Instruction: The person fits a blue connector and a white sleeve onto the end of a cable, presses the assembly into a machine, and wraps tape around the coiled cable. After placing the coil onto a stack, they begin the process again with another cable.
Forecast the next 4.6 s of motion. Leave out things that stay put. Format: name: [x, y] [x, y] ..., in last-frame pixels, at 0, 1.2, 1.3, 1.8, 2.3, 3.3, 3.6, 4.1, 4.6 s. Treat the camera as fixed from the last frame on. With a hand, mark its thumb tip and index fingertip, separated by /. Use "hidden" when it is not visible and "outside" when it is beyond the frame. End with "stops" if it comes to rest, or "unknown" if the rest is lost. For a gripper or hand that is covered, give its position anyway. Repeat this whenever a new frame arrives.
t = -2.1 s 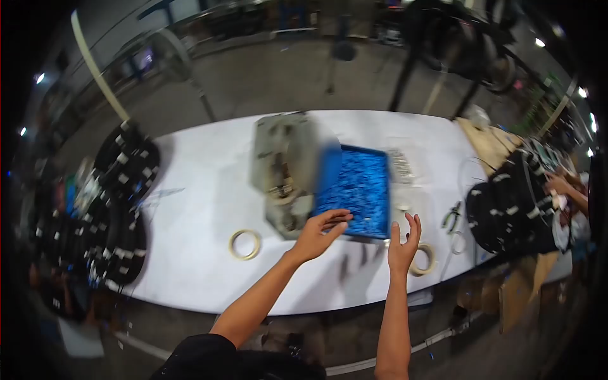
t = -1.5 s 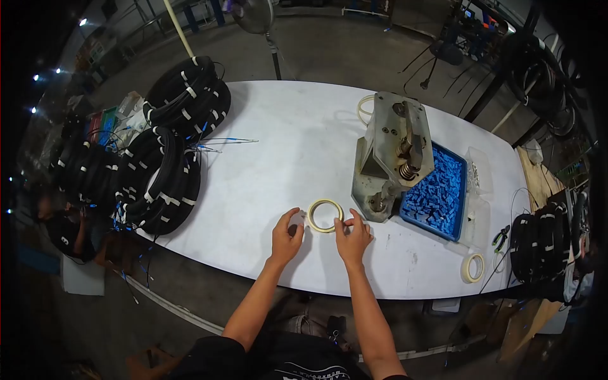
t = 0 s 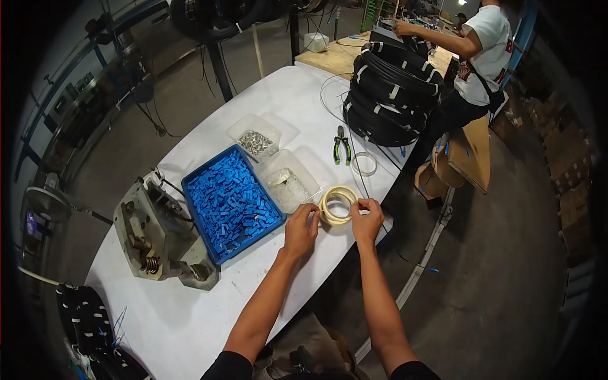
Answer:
taped black cable coil: [119, 367] [119, 367] [119, 367] [119, 367] [128, 377] [124, 362] [160, 332] [190, 320] [217, 336]
left hand: [318, 213]/[317, 209] [172, 364]/[169, 360] [168, 377]/[166, 375] [130, 376]/[129, 372] outside outside [150, 379]/[137, 376] [171, 359]/[152, 353] [172, 327]/[171, 307]
right hand: [358, 204]/[362, 203] [178, 328]/[173, 325] [168, 344]/[162, 340] [128, 345]/[127, 341] [109, 364]/[101, 349] [114, 362]/[104, 353] [154, 334]/[150, 320] [199, 325]/[185, 303] [208, 334]/[205, 323]

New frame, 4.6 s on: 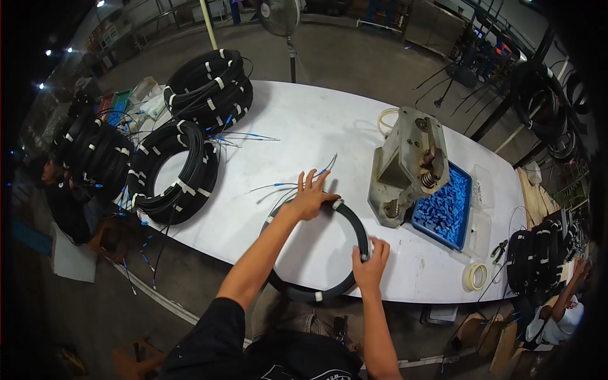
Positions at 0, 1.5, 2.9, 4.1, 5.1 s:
taped black cable coil: [315, 247] [310, 248] [310, 240] [298, 211] [302, 212]
left hand: [312, 204]/[336, 195] [300, 184]/[294, 192] [322, 207]/[321, 188] [369, 202]/[366, 191] [388, 219]/[391, 214]
right hand: [358, 249]/[369, 242] [346, 204]/[347, 210] [366, 216]/[370, 208] [375, 228]/[375, 218] [400, 217]/[396, 217]

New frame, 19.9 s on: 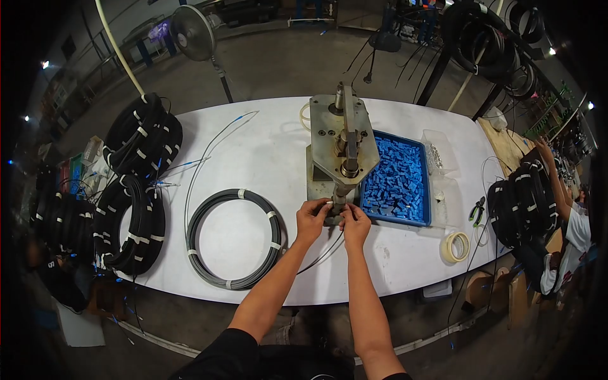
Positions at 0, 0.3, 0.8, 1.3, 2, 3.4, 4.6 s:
taped black cable coil: [235, 239] [235, 239] [235, 239] [235, 239] [235, 239] [242, 240] [257, 232]

